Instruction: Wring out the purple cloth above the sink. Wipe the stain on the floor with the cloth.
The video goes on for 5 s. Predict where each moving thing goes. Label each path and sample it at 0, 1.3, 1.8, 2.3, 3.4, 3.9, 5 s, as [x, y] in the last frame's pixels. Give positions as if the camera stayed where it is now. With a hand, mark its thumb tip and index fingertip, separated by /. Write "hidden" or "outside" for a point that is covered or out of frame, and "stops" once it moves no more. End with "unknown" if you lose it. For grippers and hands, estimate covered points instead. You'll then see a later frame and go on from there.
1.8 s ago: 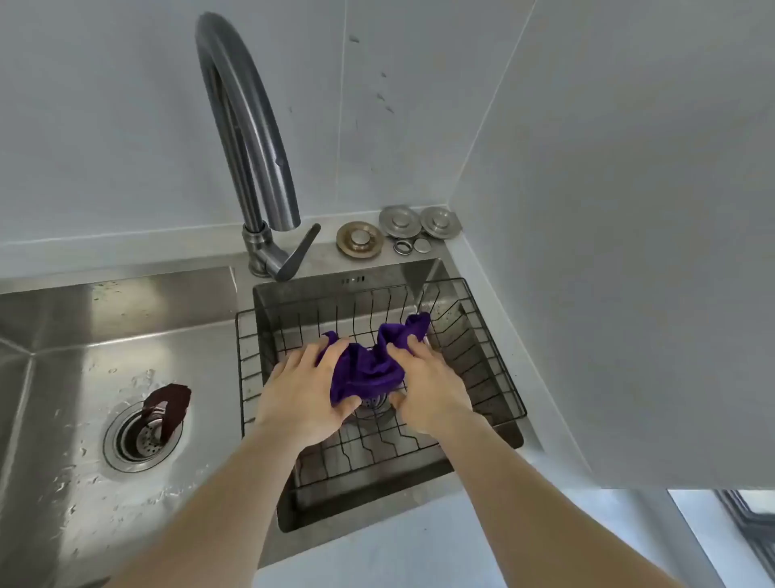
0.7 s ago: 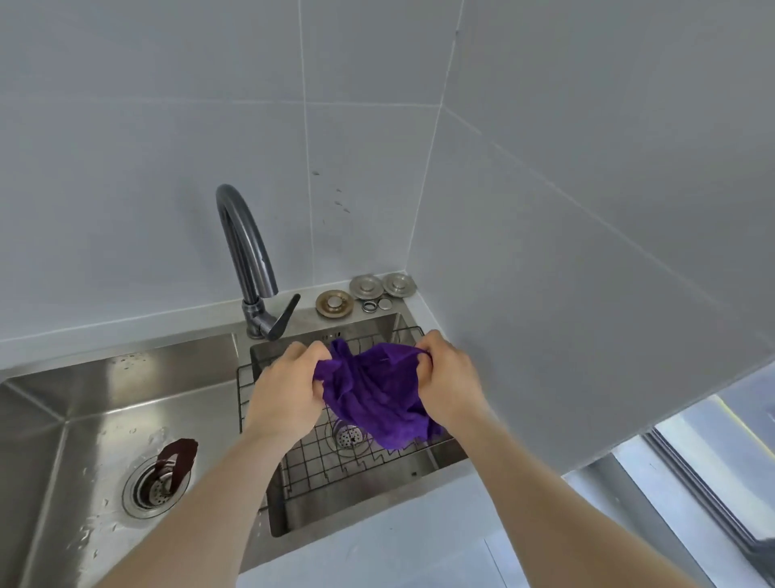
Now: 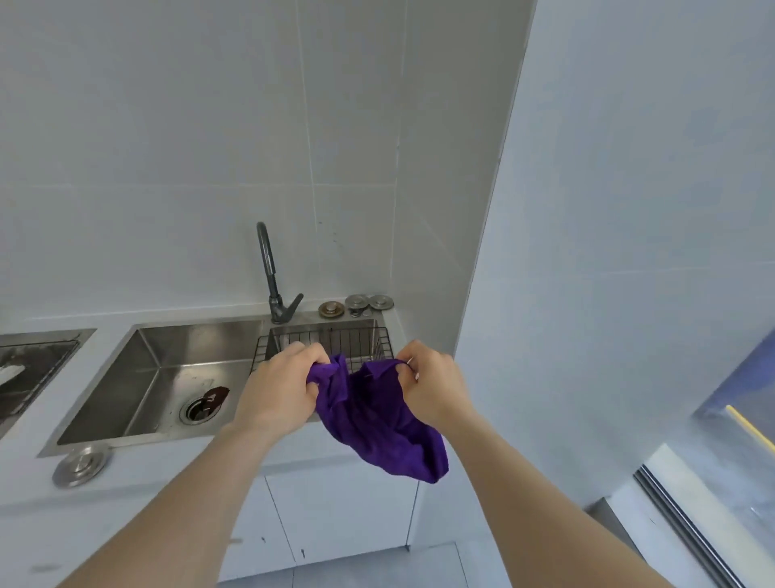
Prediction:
purple cloth: [378, 416] outside outside outside outside outside outside
left hand: [308, 382]/[326, 376] outside outside outside outside stops
right hand: [404, 364]/[399, 364] outside outside outside outside outside outside

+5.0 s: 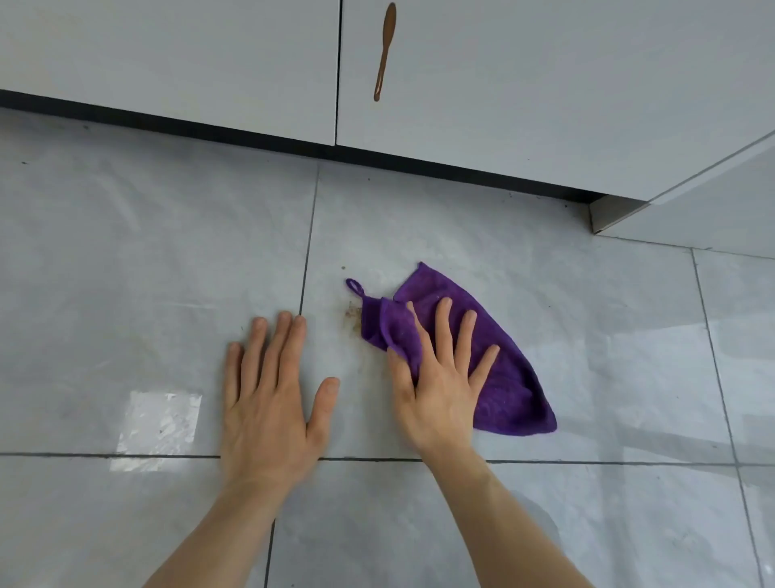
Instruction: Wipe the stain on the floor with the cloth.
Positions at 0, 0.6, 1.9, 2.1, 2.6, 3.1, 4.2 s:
purple cloth: [451, 348] [387, 296] [470, 340] [493, 313] [425, 359] [486, 310] [470, 401]
right hand: [396, 348]/[414, 303] [320, 299]/[348, 251] [442, 341]/[447, 319] [492, 322]/[507, 301] [378, 393]/[374, 346] [445, 306]/[455, 265] [430, 427]/[416, 377]

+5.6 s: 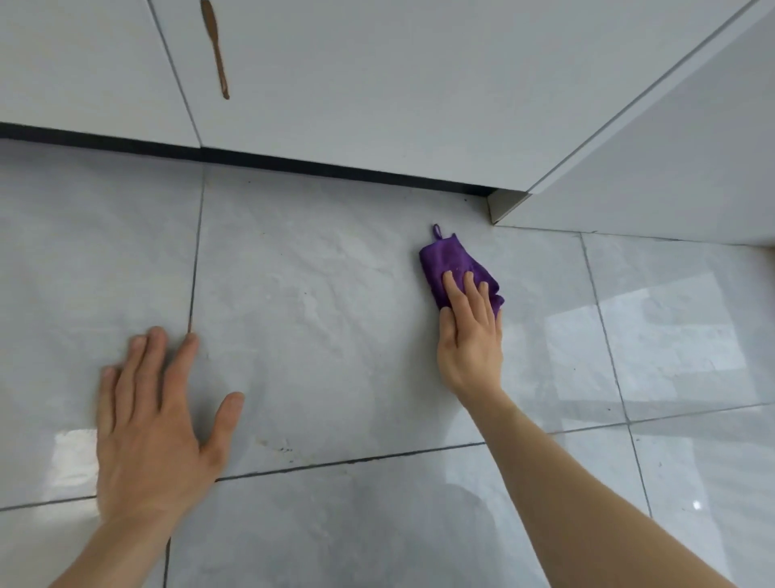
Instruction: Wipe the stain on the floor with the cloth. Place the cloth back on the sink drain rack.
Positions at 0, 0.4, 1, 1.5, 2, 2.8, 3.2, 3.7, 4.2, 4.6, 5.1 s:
purple cloth: [459, 276] [297, 391] [281, 448] [316, 447] [413, 403] [419, 412] [407, 464] outside hidden hidden hidden
left hand: [230, 394]/[185, 340] [223, 390]/[185, 337] [227, 396]/[186, 339] [228, 394]/[184, 339] [230, 397]/[189, 342] [403, 441]/[426, 401] [382, 488]/[401, 450] outside unknown
right hand: [453, 311]/[452, 276] [321, 437]/[291, 400] [225, 476]/[237, 421] [313, 465]/[270, 438] [404, 420]/[390, 386] [439, 464]/[444, 408] [453, 501]/[425, 464] outside unknown

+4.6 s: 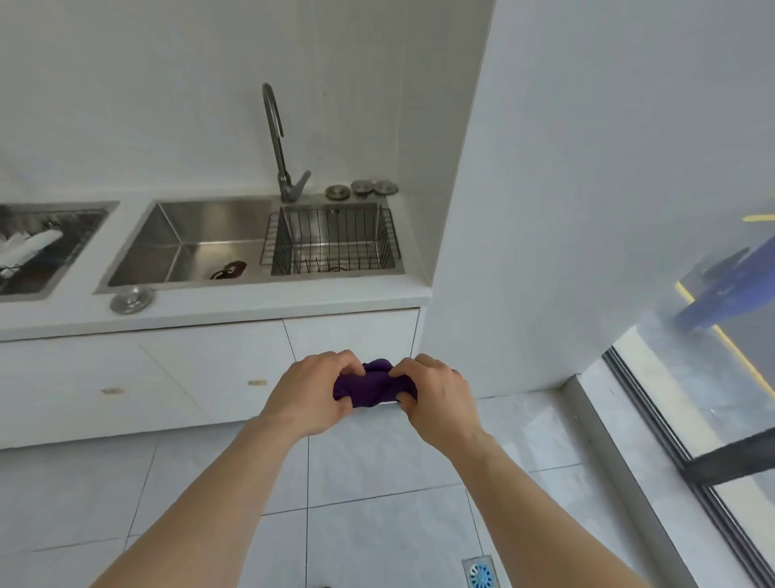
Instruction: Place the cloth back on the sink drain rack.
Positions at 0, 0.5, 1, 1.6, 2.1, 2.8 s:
purple cloth: [373, 384] [367, 302] [313, 205] [322, 187] [331, 221] [335, 237]
left hand: [342, 400]/[361, 376] [333, 317]/[355, 292] [288, 217]/[303, 195] [306, 194]/[313, 176] [319, 227]/[324, 217] [327, 243]/[327, 228]
right hand: [404, 392]/[392, 370] [403, 303]/[387, 279] [352, 208]/[333, 189] [343, 190]/[332, 176] [347, 228]/[338, 216] [343, 245]/[343, 234]

